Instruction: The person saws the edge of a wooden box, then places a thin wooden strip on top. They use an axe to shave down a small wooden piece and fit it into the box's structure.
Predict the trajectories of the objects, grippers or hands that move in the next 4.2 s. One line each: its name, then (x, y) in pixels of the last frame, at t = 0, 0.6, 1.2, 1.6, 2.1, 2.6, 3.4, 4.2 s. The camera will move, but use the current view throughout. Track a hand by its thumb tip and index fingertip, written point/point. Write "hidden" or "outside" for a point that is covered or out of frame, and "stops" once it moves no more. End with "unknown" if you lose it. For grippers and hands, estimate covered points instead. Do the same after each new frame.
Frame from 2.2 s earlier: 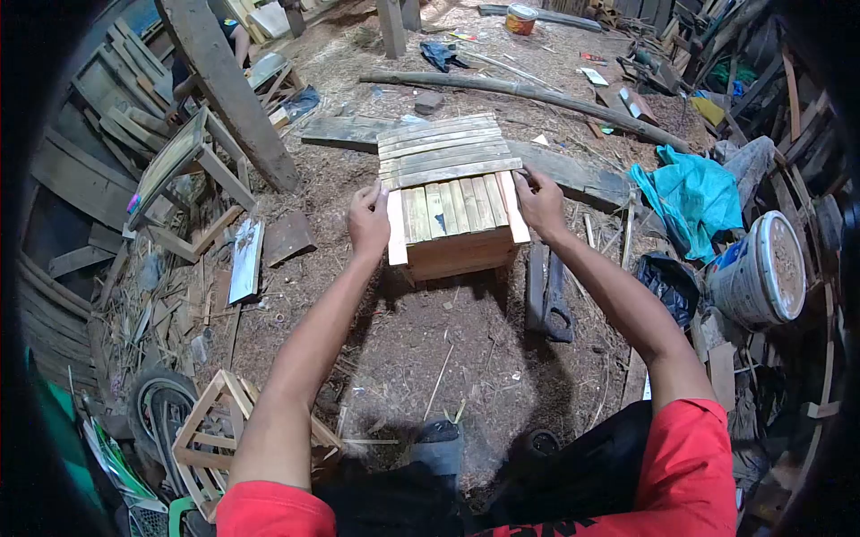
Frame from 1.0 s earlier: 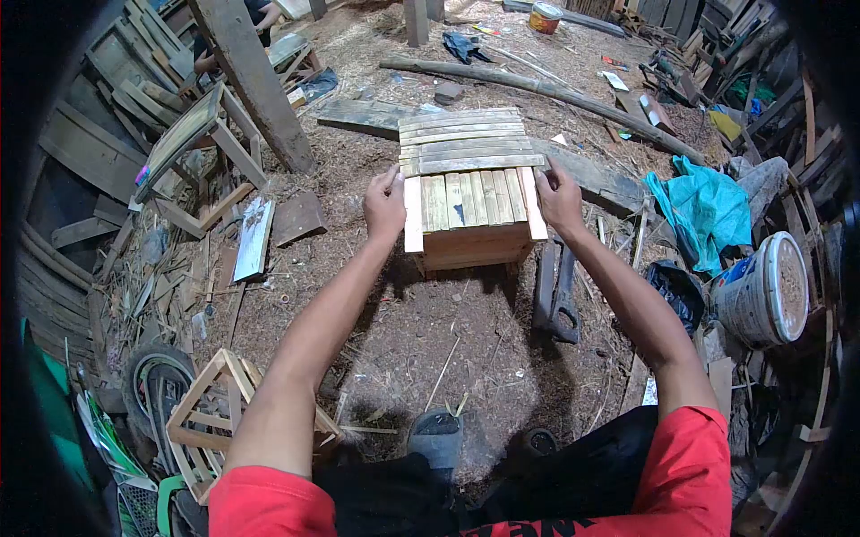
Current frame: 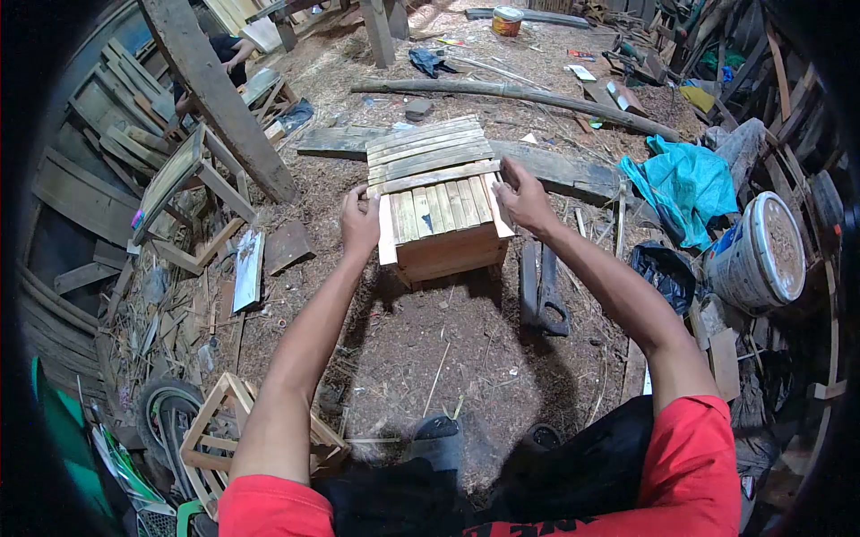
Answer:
left hand: (377, 196)/(367, 188) (374, 195)/(365, 188) (373, 197)/(366, 191) (373, 197)/(361, 191) (375, 196)/(372, 199) (375, 196)/(373, 202) (376, 195)/(375, 215) (373, 194)/(366, 194)

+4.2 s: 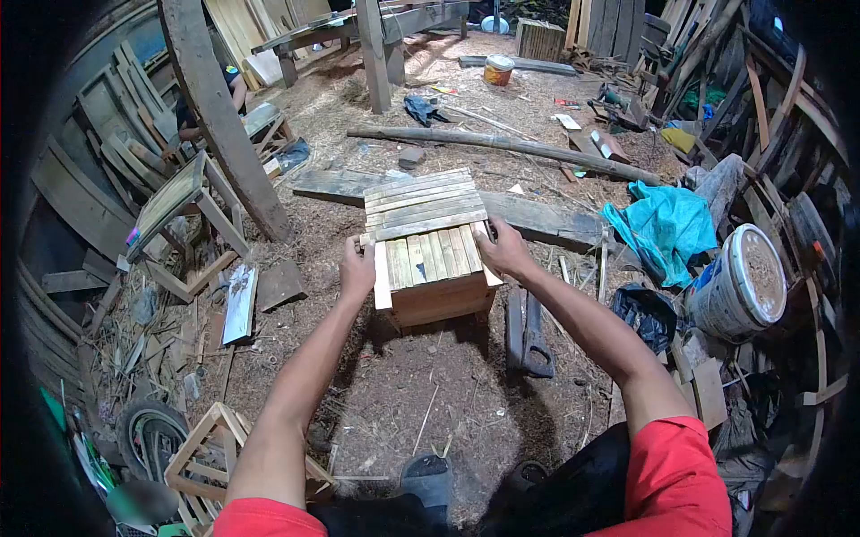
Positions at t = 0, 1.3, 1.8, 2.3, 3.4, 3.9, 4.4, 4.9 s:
slatted wooden house-shaped box: (430, 251) (430, 251) (430, 251) (430, 251) (430, 251) (430, 251) (426, 249) (388, 250)
thin wooden strip: (423, 226) (623, 286) (627, 304) (632, 315) (620, 278) (439, 170) (369, 239) (322, 239)
left hand: (370, 240)/(363, 241) (624, 289)/(622, 277) (631, 307)/(629, 296) (633, 316)/(634, 308) (626, 278)/(621, 271) (453, 181)/(431, 173) (393, 233)/(367, 253) (348, 229)/(327, 248)
right hand: (477, 231)/(488, 216) (656, 301)/(655, 311) (641, 320)/(640, 321) (634, 333)/(633, 327) (646, 286)/(644, 282) (505, 216)/(515, 234) (479, 221)/(484, 237) (436, 235)/(443, 239)

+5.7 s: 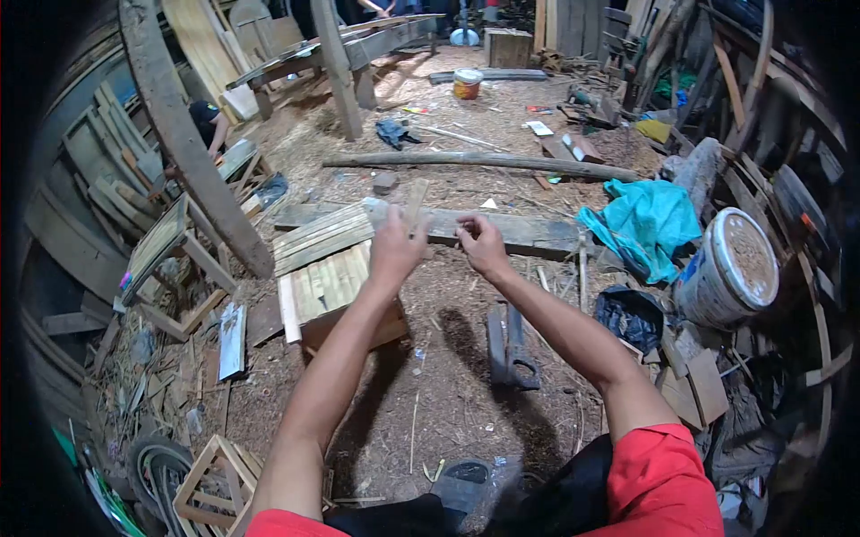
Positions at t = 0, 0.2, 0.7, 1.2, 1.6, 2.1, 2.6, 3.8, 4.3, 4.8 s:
thin wooden strip: (407, 231) (460, 251) (522, 268) (505, 282) (472, 313) (501, 317) (504, 311) (493, 267) (484, 251) (446, 234)
hand saw with dark handle: (517, 346) (517, 346) (517, 346) (517, 346) (514, 323) (532, 335) (568, 301) (549, 326) (553, 334) (553, 334)
axe with dark handle: (496, 342) (496, 342) (496, 342) (496, 342) (496, 342) (496, 342) (496, 342) (562, 244) (529, 222) (485, 227)
small nail: hidden (505, 220) (551, 257) (532, 263) hidden hidden hidden hidden hidden hidden
left hand: (425, 217)/(407, 221) (484, 224)/(476, 222) (553, 252)/(553, 250) (534, 259)/(530, 262) (479, 314)/(473, 313) (513, 318)/(509, 318) (516, 309)/(513, 310) (508, 262)/(509, 263) (496, 233)/(496, 237) (456, 218)/(457, 223)
right hand: (457, 229)/(459, 221) (503, 222)/(512, 213) (556, 259)/(559, 255) (533, 274)/(539, 264) (505, 346)/(528, 324) (520, 353)/(543, 343) (535, 321)/(551, 308) (538, 253)/(550, 247) (508, 221)/(519, 218) (466, 228)/(468, 231)

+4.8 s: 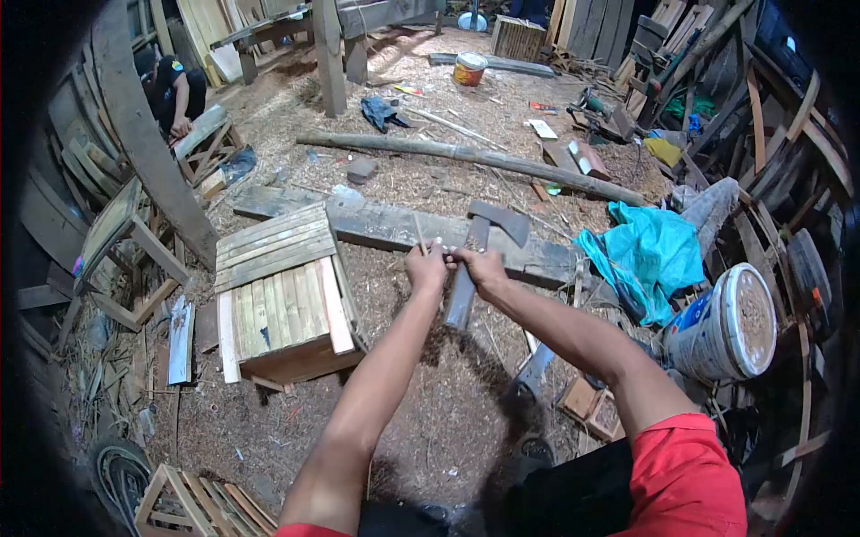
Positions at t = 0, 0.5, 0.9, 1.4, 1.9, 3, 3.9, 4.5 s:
thin wooden strip: (425, 255) (437, 230) (469, 208) (464, 238) (453, 238) stops
axe with dark handle: (474, 252) (488, 241) (532, 241) (563, 269) (540, 253) (532, 255) (536, 244) (530, 251)
left hand: (440, 237)/(440, 243) (455, 216)/(439, 216) (518, 193)/(498, 188) (499, 246)/(499, 232) (484, 244)/(484, 225) (512, 251)/(511, 248) stops
right hand: (450, 249)/(453, 253) (479, 231)/(479, 234) (527, 230)/(531, 234) (549, 255)/(551, 257) (528, 248)/(533, 247) (540, 277)/(548, 264) (541, 265)/(548, 255) (538, 277)/(544, 264)

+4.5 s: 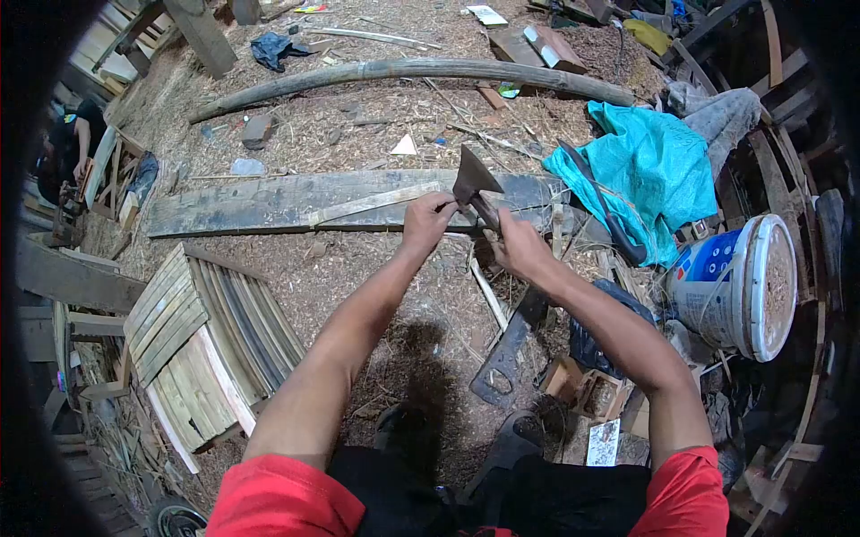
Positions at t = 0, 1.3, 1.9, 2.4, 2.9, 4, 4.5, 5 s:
thin wooden strip: (374, 201) (374, 201) (377, 207) (395, 207) stops
axe with dark handle: (481, 199) (514, 188) stops
small nail: (458, 204) (454, 199) (475, 205) (470, 201) (466, 198) (455, 200) (452, 200) (470, 186)
left hand: (457, 204)/(454, 199) (445, 193)/(451, 206) (425, 205)/(422, 192) (438, 211)/(439, 197) (443, 210)/(441, 196) stops
right hand: (496, 240)/(502, 219) (467, 201)/(467, 198) (480, 197)/(482, 202) (471, 201)/(473, 195) (468, 193)/(469, 195) (459, 197)/(461, 193) (455, 197)/(458, 192) (474, 184)/(472, 182)

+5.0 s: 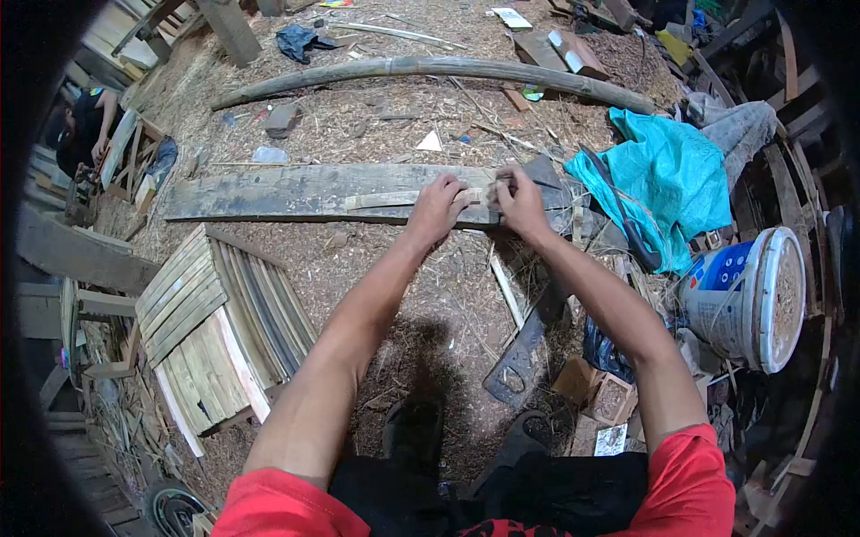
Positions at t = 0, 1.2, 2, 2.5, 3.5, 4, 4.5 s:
thin wooden strip: (414, 197) (193, 338) (181, 353) stops
small nail: (494, 184) hidden hidden (233, 305) stops
left hand: (466, 202)/(467, 187) (221, 327)/(210, 310) (215, 326)/(201, 310) (220, 326)/(210, 311) stops
right hand: (499, 183)/(497, 181) (246, 280)/(256, 294) (228, 305)/(241, 311) (232, 307)/(241, 310) (227, 307)/(235, 309) (224, 310)/(235, 313) (230, 305)/(243, 305)

